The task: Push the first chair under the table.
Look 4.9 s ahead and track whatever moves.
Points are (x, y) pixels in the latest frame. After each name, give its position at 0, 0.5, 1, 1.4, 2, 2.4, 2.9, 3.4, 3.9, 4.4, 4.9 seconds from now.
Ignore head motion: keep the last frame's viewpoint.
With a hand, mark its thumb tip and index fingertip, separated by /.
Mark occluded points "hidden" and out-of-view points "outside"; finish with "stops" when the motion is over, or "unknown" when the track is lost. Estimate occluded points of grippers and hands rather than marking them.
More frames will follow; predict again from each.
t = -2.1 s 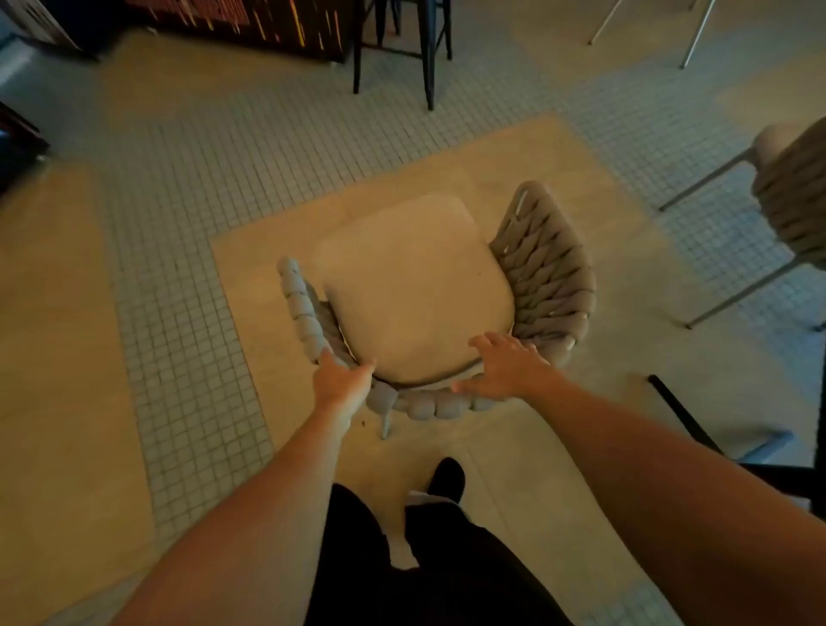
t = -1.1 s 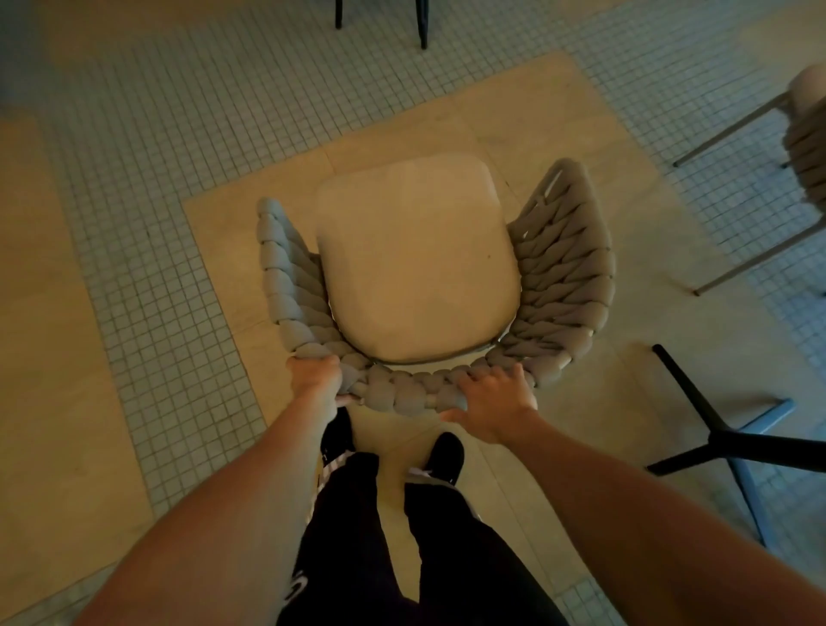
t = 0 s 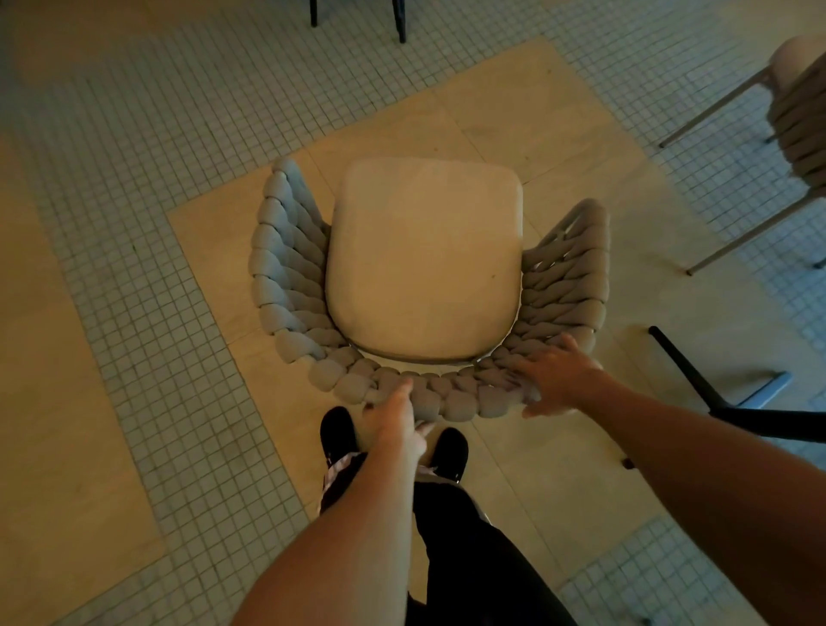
woven-back chair with beige cushion: (426, 274) (429, 273) (432, 268) (431, 265) (433, 266) (437, 270) (442, 293) (438, 283) (438, 283) (438, 283) (437, 274)
left hand: (413, 378)/(392, 387) (400, 382)/(379, 384) (331, 340)/(302, 335) (374, 359)/(341, 378) (422, 392)/(410, 397) (352, 374)/(332, 367) (317, 323)/(296, 308) (281, 303)/(266, 281) (236, 262)/(254, 225) (254, 225)/(286, 196) (268, 219)/(312, 199)
right hand: (517, 415)/(508, 364) (499, 416)/(503, 368) (405, 423)/(428, 394) (492, 416)/(490, 375) (536, 388)/(531, 342) (460, 421)/(479, 383) (383, 424)/(421, 406) (330, 375)/(376, 364) (262, 326)/(326, 324) (261, 286)/(326, 301) (261, 266)/(314, 302)

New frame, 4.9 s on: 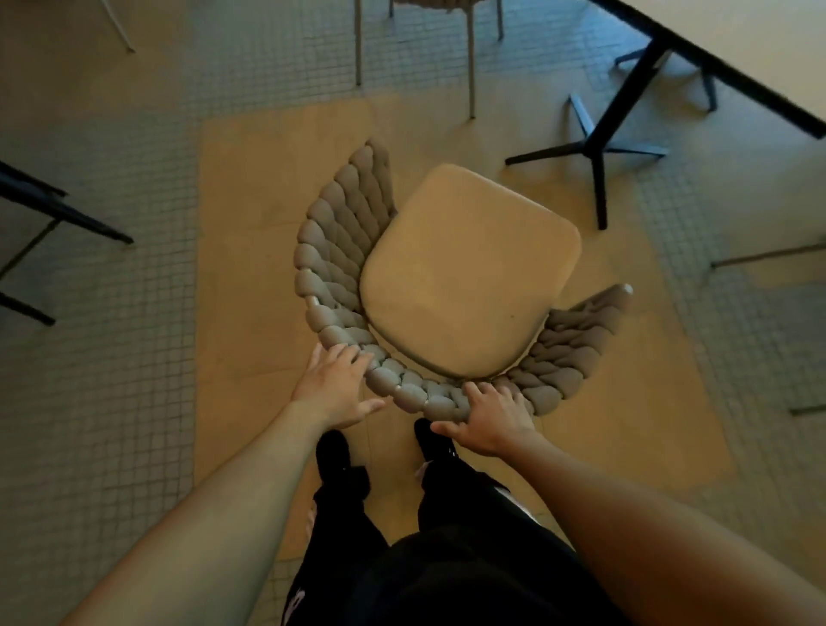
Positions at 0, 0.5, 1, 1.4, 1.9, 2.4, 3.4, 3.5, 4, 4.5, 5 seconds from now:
woven-back chair with beige cushion: (458, 281) (452, 284) (456, 279) (479, 245) (511, 208) (534, 176) (539, 185) (539, 185) (539, 187) (561, 175) (561, 175)
left hand: (389, 398)/(373, 354) (361, 389)/(375, 351) (362, 352)/(378, 353) (390, 301)/(406, 300) (439, 237)/(450, 236) (467, 185)/(479, 187) (474, 185)/(487, 189) (476, 184)/(487, 190) (485, 193)/(491, 177) (468, 130)/(453, 117) (375, 64)/(359, 62)
right hand: (432, 422)/(465, 390) (414, 416)/(452, 392) (426, 408)/(454, 384) (451, 348)/(477, 334) (495, 281)/(517, 271) (522, 231)/(541, 222) (530, 230)/(552, 225) (531, 230)/(552, 224) (529, 228)/(553, 221) (500, 168)/(522, 156) (411, 94)/(433, 83)

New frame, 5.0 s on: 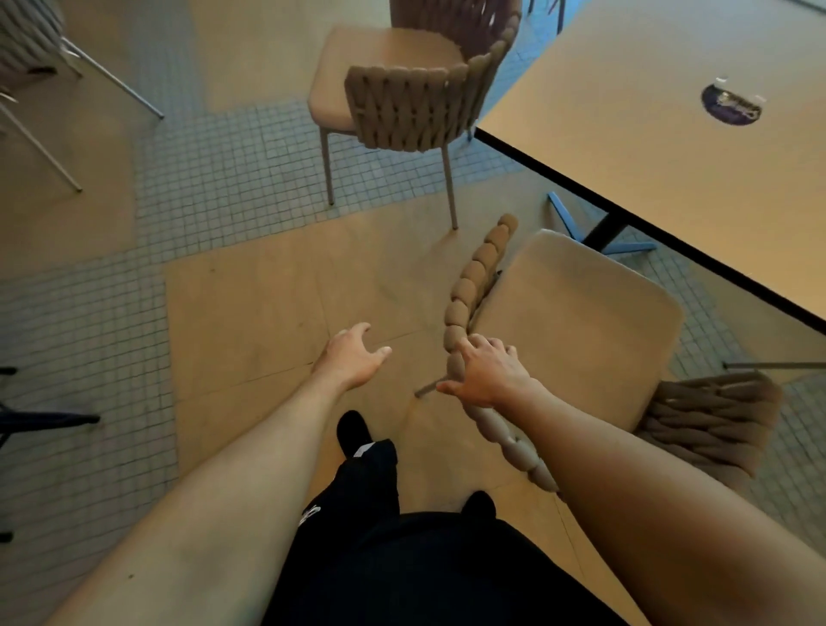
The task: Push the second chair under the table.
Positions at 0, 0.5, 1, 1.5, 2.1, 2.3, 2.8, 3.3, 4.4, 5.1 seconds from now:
woven-back chair with tan cushion: (400, 77) (400, 77) (400, 77) (400, 77) (409, 68) (409, 78) (408, 93) (404, 83) stops
left hand: (388, 345)/(366, 325) (306, 263)/(293, 254) (305, 154)/(292, 157) (314, 67)/(310, 88) (342, 40)/(337, 72) (360, 47)/(353, 79) (371, 78)/(364, 91) (342, 63)/(330, 73) (323, 16)/(311, 28) (396, 52)/(379, 78)
right hand: (436, 384)/(455, 346) (353, 291)/(380, 263) (349, 188)/(374, 169) (357, 103)/(382, 94) (395, 54)/(418, 50) (427, 56)/(441, 51) (471, 73)/(475, 69) (432, 76)/(452, 80) (390, 66)/(397, 64) (487, 43)/(478, 35)

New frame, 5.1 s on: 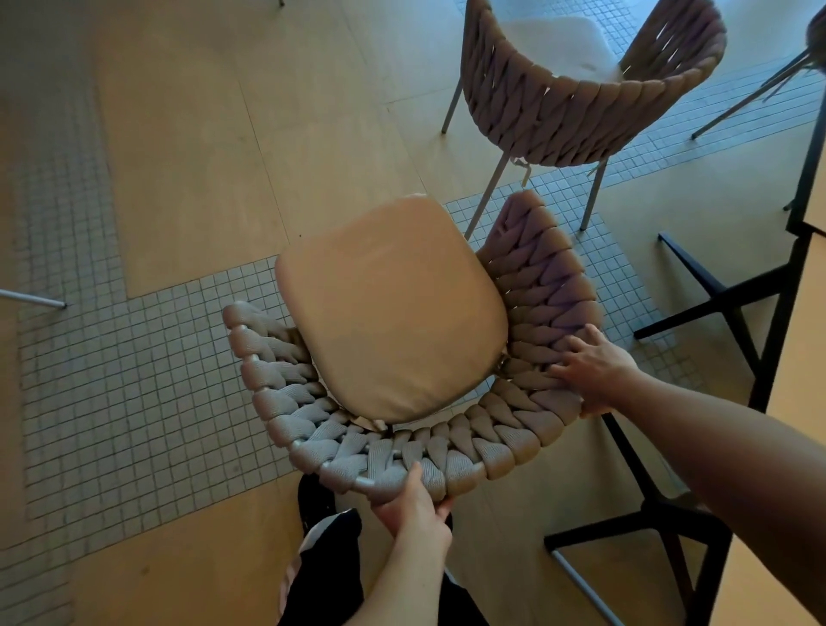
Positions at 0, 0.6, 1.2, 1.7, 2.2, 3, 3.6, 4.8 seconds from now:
woven-back chair with tan cushion: (407, 323) (404, 324) (397, 321) (398, 327) (402, 328) (405, 334) (399, 354) (361, 331)
left hand: (427, 458)/(394, 477) (378, 463)/(345, 467) (260, 391)/(240, 379) (309, 421)/(275, 424) (402, 460)/(371, 472) (297, 437)/(262, 420) (265, 316)/(256, 283) (213, 282)/(222, 243)
right hand: (576, 413)/(550, 367) (542, 439)/(535, 397) (404, 499)/(427, 461) (450, 515)/(446, 459) (546, 429)/(525, 372) (457, 490)/(476, 443) (307, 477)/(349, 466) (242, 377)/(308, 369)

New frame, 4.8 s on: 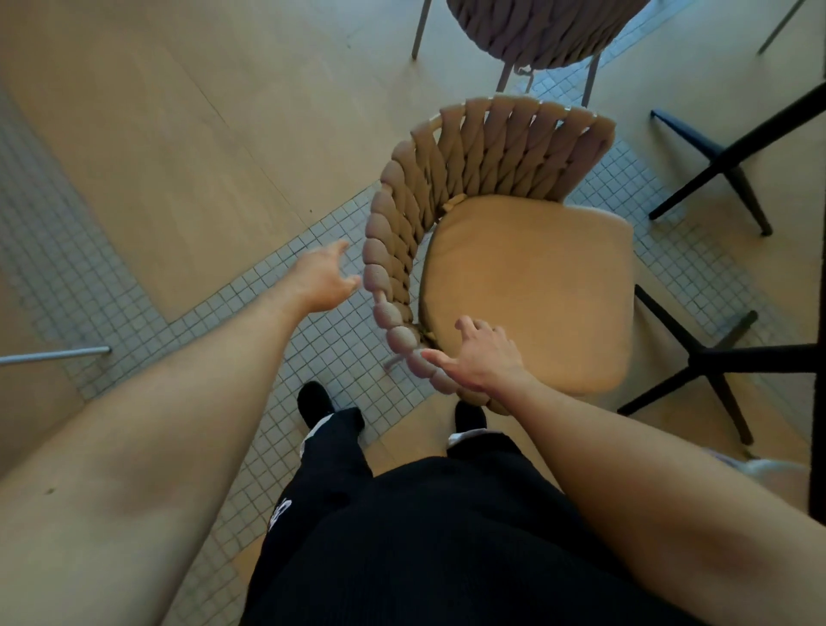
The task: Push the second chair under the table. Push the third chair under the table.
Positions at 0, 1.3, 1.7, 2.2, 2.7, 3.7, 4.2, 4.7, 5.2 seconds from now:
woven-back chair with tan cushion: (510, 278) (490, 226) (485, 216) (498, 219) (577, 244) (638, 267) (645, 276) (652, 266) (626, 360)
left hand: (360, 274)/(344, 235) (348, 196)/(395, 163) (370, 190)/(420, 182) (389, 179)/(408, 183) (465, 195)/(480, 198) (523, 214)/(538, 219) (534, 223)/(555, 229) (556, 215)/(570, 211) (547, 120)/(553, 118)
right hand: (424, 347)/(458, 326) (356, 248)/(392, 279) (362, 239)/(390, 278) (368, 239)/(387, 269) (449, 254)/(466, 283) (511, 271)/(523, 302) (518, 281)/(531, 313) (527, 267)/(544, 299) (538, 176)/(569, 200)

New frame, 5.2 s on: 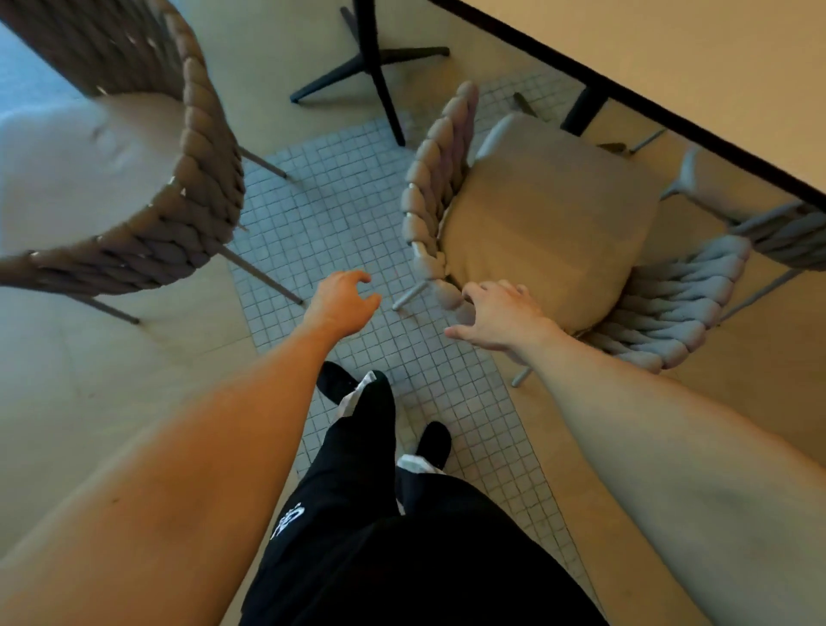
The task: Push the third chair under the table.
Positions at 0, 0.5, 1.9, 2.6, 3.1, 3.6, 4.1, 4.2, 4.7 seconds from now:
woven-back chair with pale grey cushion: (103, 168) (103, 168) (88, 157) (81, 155) (77, 149) (89, 154) (78, 145) stops
left hand: (378, 293)/(367, 277) (214, 229)/(202, 225) (118, 226)/(127, 243) (2, 260)/(7, 278) (48, 228)/(45, 263) (138, 181)/(148, 218) (69, 224)/(65, 260) (41, 233)/(34, 270) (25, 227)/(14, 266)
right hand: (443, 327)/(464, 292) (281, 241)/(304, 203) (203, 137)/(195, 121) (120, 200)/(154, 182) (157, 190)/(151, 178) (204, 103)/(181, 92) (179, 163)/(179, 140) (168, 185)/(172, 161) (166, 196)/(156, 182)

